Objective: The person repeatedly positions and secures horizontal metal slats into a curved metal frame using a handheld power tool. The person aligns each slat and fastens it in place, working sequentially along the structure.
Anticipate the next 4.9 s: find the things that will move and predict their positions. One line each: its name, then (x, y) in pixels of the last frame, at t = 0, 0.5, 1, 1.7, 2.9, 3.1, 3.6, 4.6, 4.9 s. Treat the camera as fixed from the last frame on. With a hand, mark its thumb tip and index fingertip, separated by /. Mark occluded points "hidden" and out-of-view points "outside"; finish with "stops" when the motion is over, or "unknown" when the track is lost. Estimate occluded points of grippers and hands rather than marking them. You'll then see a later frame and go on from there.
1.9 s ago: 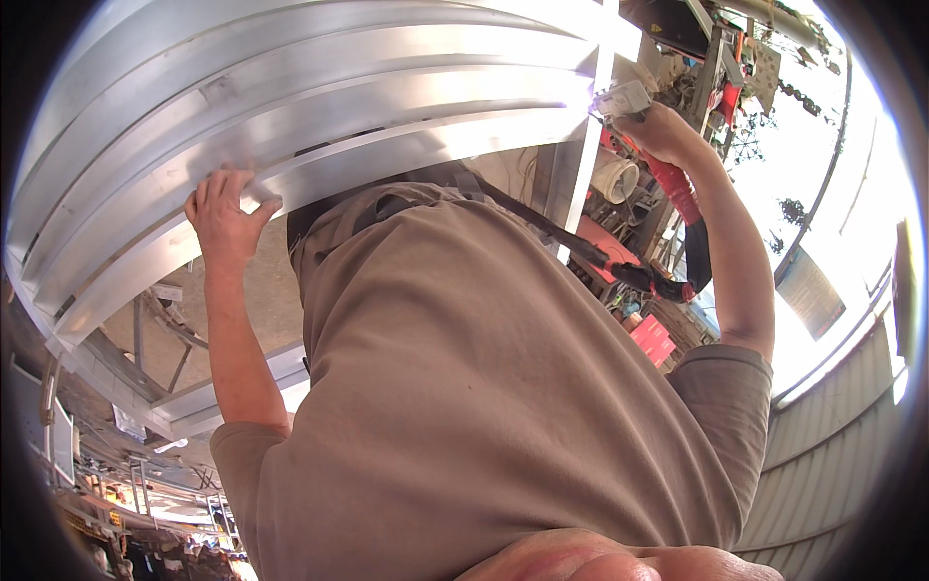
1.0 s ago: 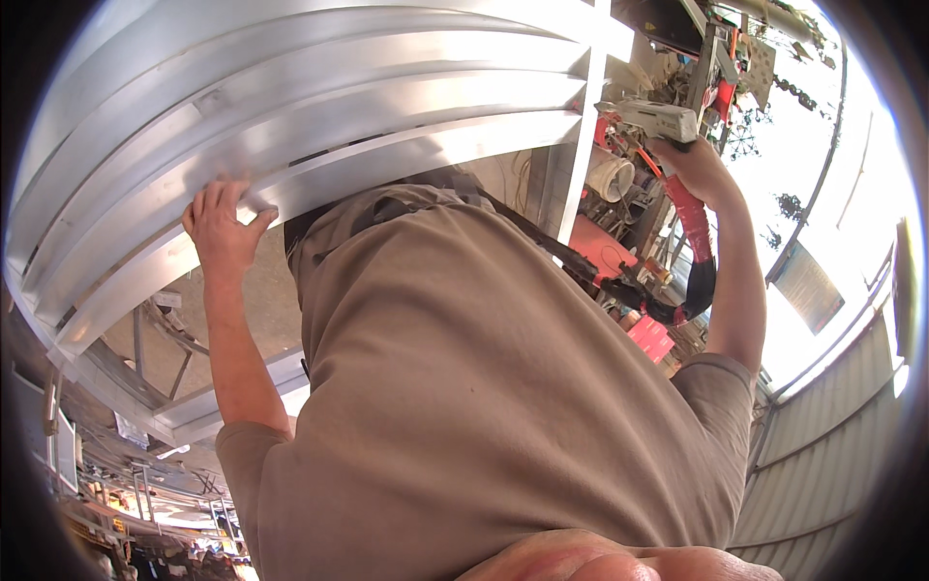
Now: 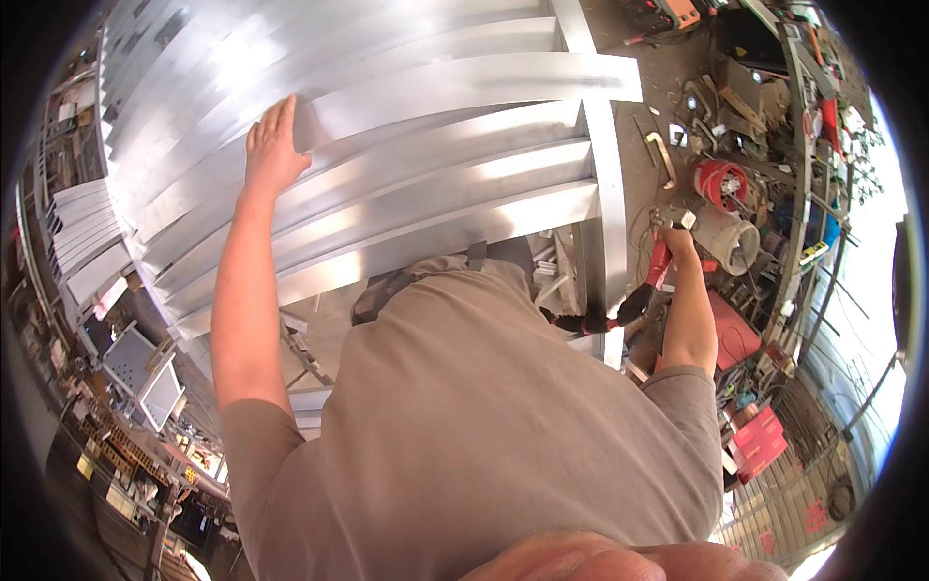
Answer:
handheld welding gun with red-wrapped hose: (674, 225) (632, 244) (631, 261) (628, 292) stops
long aluminium slat: (348, 109) (361, 136) (306, 193) (286, 202) (336, 243) (338, 263) (348, 289) (386, 291) (386, 293)
left hand: (303, 150)/(293, 96) (306, 171)/(291, 131) (304, 210)/(304, 194) (236, 248)/(196, 263) (273, 278)/(259, 262) (309, 306)/(285, 283) (306, 317)/(287, 305) stops
right hand: (659, 229)/(658, 234) (615, 247)/(616, 249) (725, 174)/(729, 162) (708, 196)/(701, 184) (711, 204)/(704, 197) (679, 211)/(691, 202) (623, 220)/(636, 207) (599, 242)/(618, 231) (596, 246)/(618, 232)

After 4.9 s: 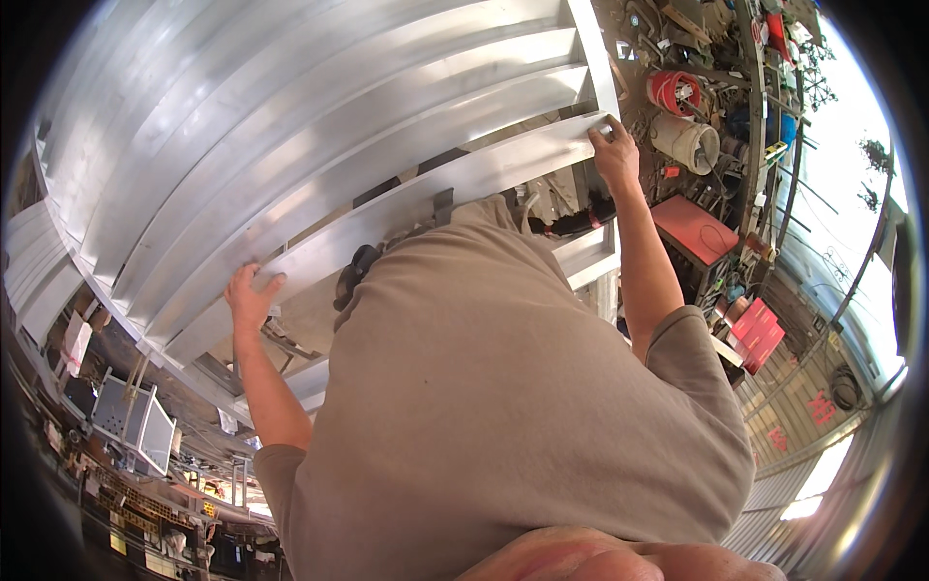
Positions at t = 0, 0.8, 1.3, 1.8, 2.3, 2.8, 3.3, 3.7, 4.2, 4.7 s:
long aluminium slat: (374, 222) (379, 225) (381, 228) (340, 251) (330, 243) (360, 230) (377, 217) (392, 208) (397, 200) (350, 234)
left hand: (281, 280)/(257, 269) (286, 289)/(262, 273) (285, 292)/(260, 274) (296, 283)/(270, 270) (295, 274)/(269, 262) (285, 281)/(262, 266) (281, 286)/(253, 267) (292, 289)/(260, 260) (283, 289)/(254, 261) (237, 290)/(224, 313)
right hand: (591, 131)/(606, 119) (589, 139)/(609, 123) (588, 140)/(614, 128) (605, 136)/(620, 124) (604, 112)/(618, 101) (593, 129)/(613, 117) (584, 137)/(605, 120) (584, 145)/(585, 146) (577, 135)/(570, 130) (581, 137)/(573, 134)

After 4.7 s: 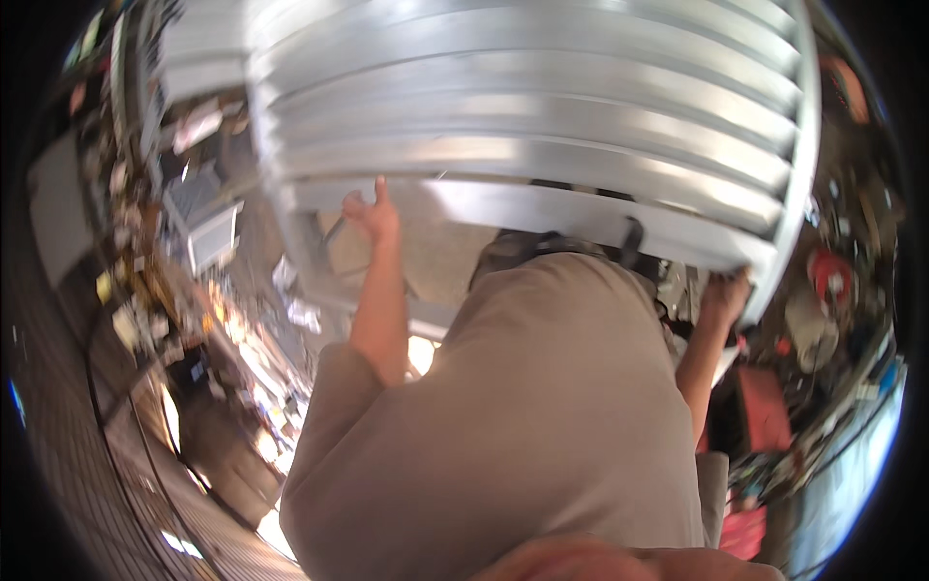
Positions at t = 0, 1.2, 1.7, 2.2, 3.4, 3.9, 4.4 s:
long aluminium slat: (515, 206) (520, 208) (537, 209) (542, 207) (596, 200) (584, 203) (521, 202)
left hand: (385, 181)/(358, 192) (361, 189)/(378, 183) unknown
right hand: (743, 263)/(737, 256) (751, 273)/(746, 265) (751, 269)/(747, 262) (750, 268)/(748, 262) (730, 254)/(727, 249) (711, 247)/(716, 252) (735, 255)/(742, 259)

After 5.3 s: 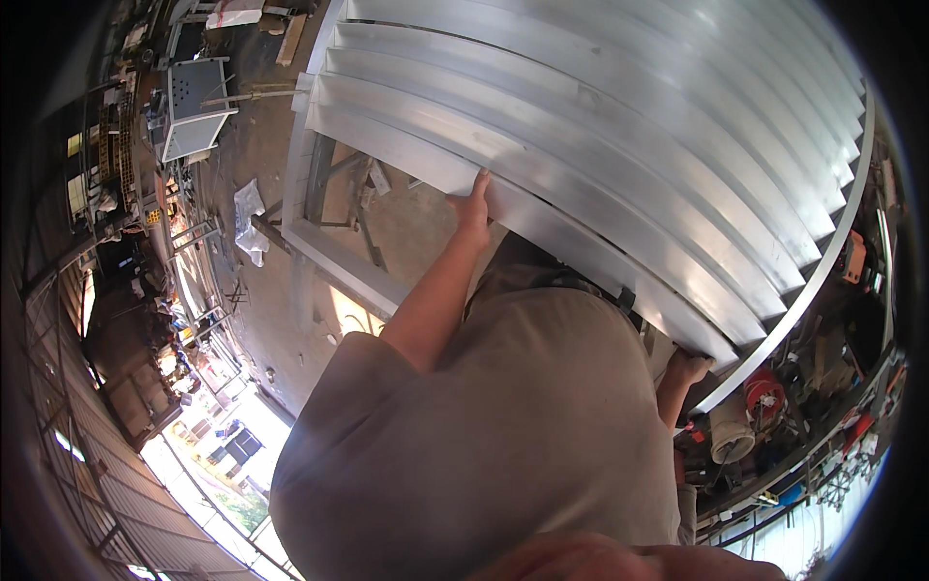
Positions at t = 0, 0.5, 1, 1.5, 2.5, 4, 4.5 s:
long aluminium slat: (530, 216) (535, 220) (571, 245) (590, 253) (591, 255) (517, 218) (520, 211)
left hand: (485, 172)/(458, 189) (480, 172)/(456, 183) (478, 179)/(448, 166) (545, 240)/(553, 201) (547, 236)/(549, 206) (401, 147)/(417, 149) (408, 139)/(422, 144)
right hand: (713, 349)/(709, 336) (709, 341)/(707, 337) (707, 352)/(705, 338) (711, 356)/(708, 337) (713, 355)/(708, 335) (698, 331)/(712, 345) (705, 330)/(716, 342)

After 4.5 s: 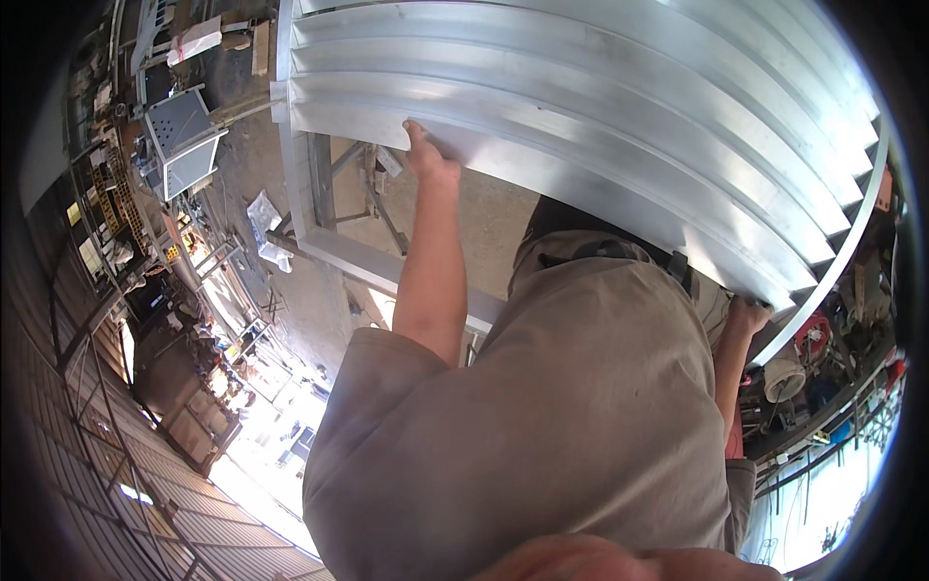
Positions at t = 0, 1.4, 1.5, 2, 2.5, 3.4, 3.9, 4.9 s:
long aluminium slat: (544, 174) (614, 203) (620, 207) (633, 212) (634, 213) stops
left hand: (405, 121)/(423, 122) (487, 146)/(452, 123) (555, 187)/(547, 141) (580, 204)/(588, 166) (582, 203)/(588, 169) (586, 202)/(590, 171) (587, 202)/(589, 169) (577, 200)/(585, 170)
right hand: (753, 275)/(764, 285) (766, 305)/(757, 284) (767, 305)/(759, 284) (767, 304)/(760, 282) (767, 304)/(759, 283) (766, 305)/(759, 282) (767, 304)/(760, 282) (770, 336)/(762, 342)

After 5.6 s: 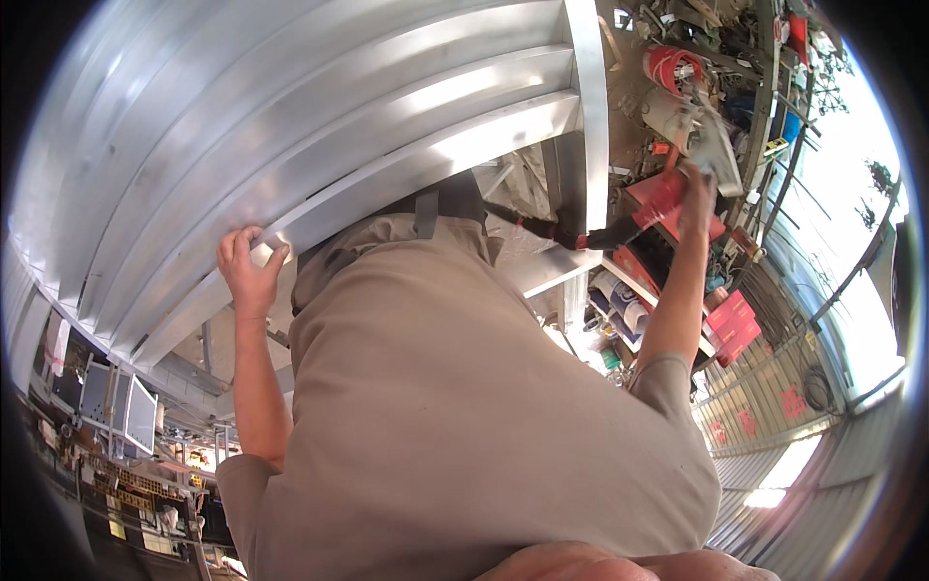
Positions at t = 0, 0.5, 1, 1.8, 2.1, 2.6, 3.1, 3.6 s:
handheld welding gun with red-wrapped hose: (707, 145) (774, 162) (624, 98) (596, 94) (597, 93) (601, 93) (614, 99) (714, 95)
long aluminium slat: (337, 211) (324, 211) (315, 218) (310, 221) stops
left hand: (280, 251)/(256, 231) (290, 242)/(266, 223) stops
right hand: (687, 163)/(687, 161) (759, 199)/(746, 178) (625, 134)/(640, 121) (599, 123)/(620, 118) (600, 125)/(621, 116) (602, 125)/(633, 129) (616, 136)/(645, 133) (693, 113)/(696, 115)

